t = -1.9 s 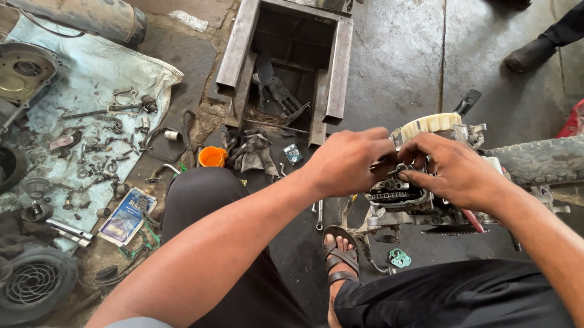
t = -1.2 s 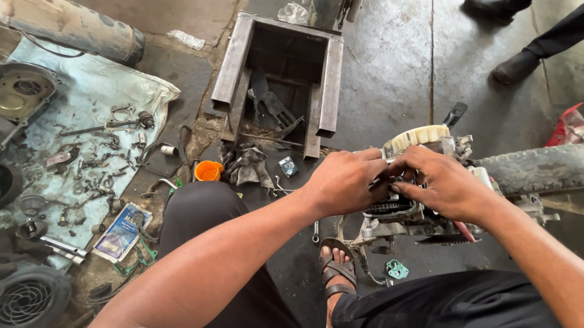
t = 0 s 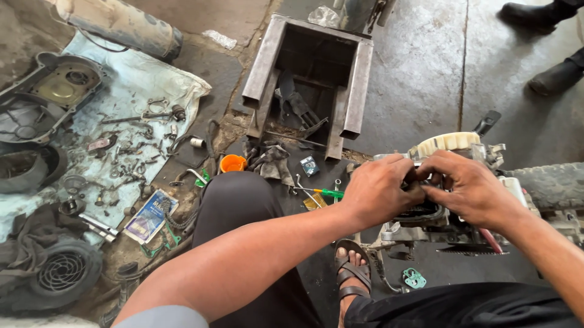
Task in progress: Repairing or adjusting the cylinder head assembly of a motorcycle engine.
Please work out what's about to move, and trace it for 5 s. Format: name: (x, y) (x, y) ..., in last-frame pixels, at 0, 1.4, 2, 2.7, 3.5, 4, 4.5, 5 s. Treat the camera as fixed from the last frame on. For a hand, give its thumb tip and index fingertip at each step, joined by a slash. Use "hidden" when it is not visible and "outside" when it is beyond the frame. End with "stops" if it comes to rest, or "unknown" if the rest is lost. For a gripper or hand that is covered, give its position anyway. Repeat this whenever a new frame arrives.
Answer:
left hand: (423, 190)/(410, 175) (420, 187)/(412, 178) (423, 187)/(408, 181) (421, 186)/(404, 182) (420, 187)/(406, 182) (420, 186)/(406, 181) (419, 188)/(409, 177) (392, 155)/(391, 147)
right hand: (427, 190)/(421, 175) (447, 185)/(439, 165) (443, 185)/(441, 166) (445, 186)/(441, 166) (444, 185)/(444, 166) (447, 185)/(449, 169) (451, 185)/(452, 169) (458, 186)/(459, 168)

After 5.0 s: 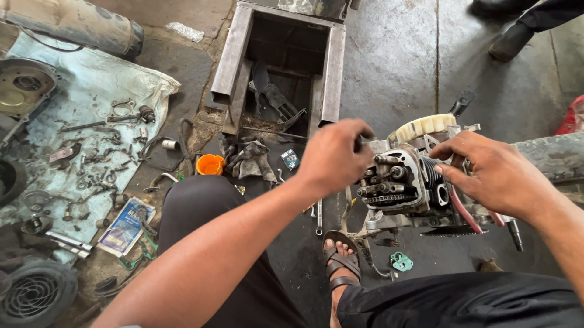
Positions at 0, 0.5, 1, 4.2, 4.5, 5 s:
red-handled pliers: (464, 206) (464, 206) (460, 190) (485, 151) (479, 165) (439, 176)
left hand: (368, 146)/(368, 138) (339, 137)/(341, 119) (353, 125)/(342, 112) (281, 215)/(279, 209) (293, 178)/(281, 177) (336, 160)/(338, 170)
right hand: (435, 172)/(436, 154) (440, 157)/(435, 144) (454, 212)/(460, 161) (506, 203)/(488, 180) (522, 192)/(488, 156) (510, 183)/(470, 160)

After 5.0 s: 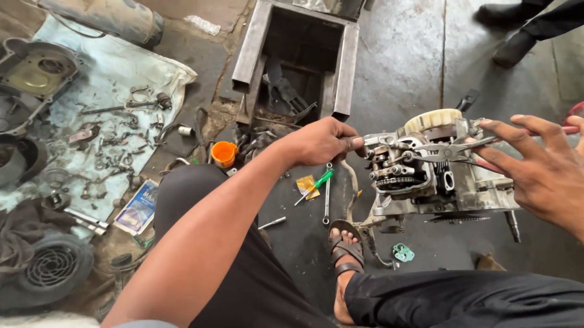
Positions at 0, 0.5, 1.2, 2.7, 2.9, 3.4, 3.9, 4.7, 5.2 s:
red-handled pliers: (461, 152) (451, 151) (452, 150) (452, 155) (455, 157) (462, 143) (429, 142) (419, 149) (421, 145)
long steel ring spanner: (367, 142) (373, 149) (374, 154) (382, 162) (383, 162) (385, 161) (389, 161) (360, 133) (370, 122)
left hand: (361, 143)/(361, 153) (369, 146)/(365, 163) (368, 151)/(360, 166) (380, 161)/(372, 178) (381, 161)/(375, 175) (384, 162)/(377, 171) (390, 161)/(387, 164) (392, 146)/(386, 146) (394, 156)/(390, 148)
right hand: (518, 170)/(482, 148) (509, 147)/(469, 134) (502, 145)/(468, 133) (513, 175)/(479, 146) (520, 173)/(487, 142) (517, 138)/(499, 124) (453, 139)/(471, 126) (467, 126)/(469, 118) (472, 132)/(486, 131)

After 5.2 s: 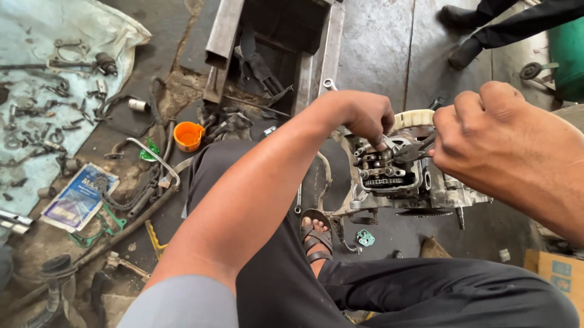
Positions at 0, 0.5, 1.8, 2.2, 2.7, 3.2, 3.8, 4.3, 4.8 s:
red-handled pliers: (422, 149) (472, 121) (507, 173) (467, 244) (334, 254) hidden hidden hidden hidden
long steel ring spanner: (360, 116) (383, 122) (387, 113) (316, 181) (240, 253) (175, 315) (197, 243) (237, 256) (293, 273)
left hand: (382, 153)/(377, 144) (384, 133)/(385, 130) (396, 114)/(402, 110) (308, 140)/(308, 136) (280, 157)/(280, 147) (174, 321)/(167, 316) (196, 251)/(203, 251) (216, 264)/(222, 249) (157, 249)/(154, 241)
right hand: (475, 142)/(490, 143) (545, 110)/(529, 103) (534, 208)/(528, 193) (457, 249)/(452, 247) (350, 274)/(350, 259) (316, 217)/(314, 208) (400, 237)/(394, 222) (439, 235)/(429, 219) unknown

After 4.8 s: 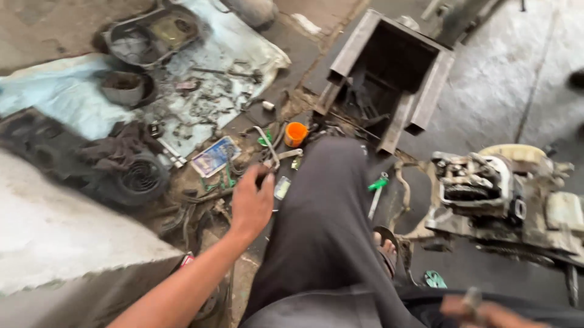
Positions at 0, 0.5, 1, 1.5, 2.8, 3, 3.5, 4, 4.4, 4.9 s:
red-handled pliers: hidden (357, 226) (357, 226) (331, 211) (572, 198) (569, 188) (556, 189) (547, 189) (542, 171) (525, 168)
long steel ring spanner: (362, 247) (442, 277) (412, 253) (354, 189) (437, 182) (443, 180) (444, 183) (441, 186) stops
left hand: (273, 182)/(271, 179) (445, 317)/(431, 291) (409, 271)/(423, 261) (354, 199)/(361, 195) (433, 177)/(434, 185) (442, 177)/(441, 186) (445, 178)/(444, 189) (443, 183)/(444, 192) (443, 183)/(443, 194) (445, 187)/(444, 197)

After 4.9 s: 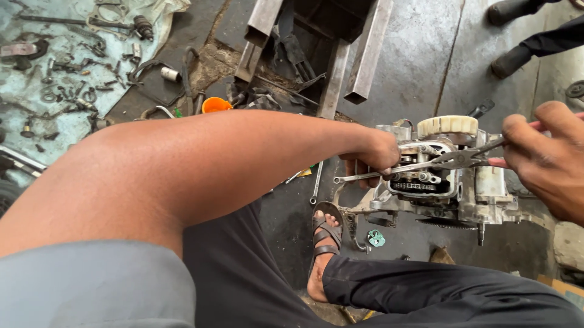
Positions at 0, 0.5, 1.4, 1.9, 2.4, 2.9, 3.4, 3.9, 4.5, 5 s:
red-handled pliers: (474, 158) (470, 161) (470, 162) (471, 156) (482, 177) (490, 192) (523, 201) stops
long steel ring spanner: (385, 172) (384, 171) (430, 132) (433, 126) (432, 124) (439, 127) (568, 159) outside (485, 191) (511, 205)
left hand: (388, 171)/(386, 180) (389, 165)/(386, 178) (428, 112)/(427, 127) (424, 110)/(430, 123) (424, 103)/(428, 123) (432, 108)/(436, 123) (494, 169)/(486, 151) (443, 172)/(437, 162) (436, 168)/(436, 157) (428, 166)/(427, 162)
right hand: (514, 155)/(525, 133) (493, 161)/(529, 149) (496, 164)/(542, 155) (519, 164)/(559, 156) unknown

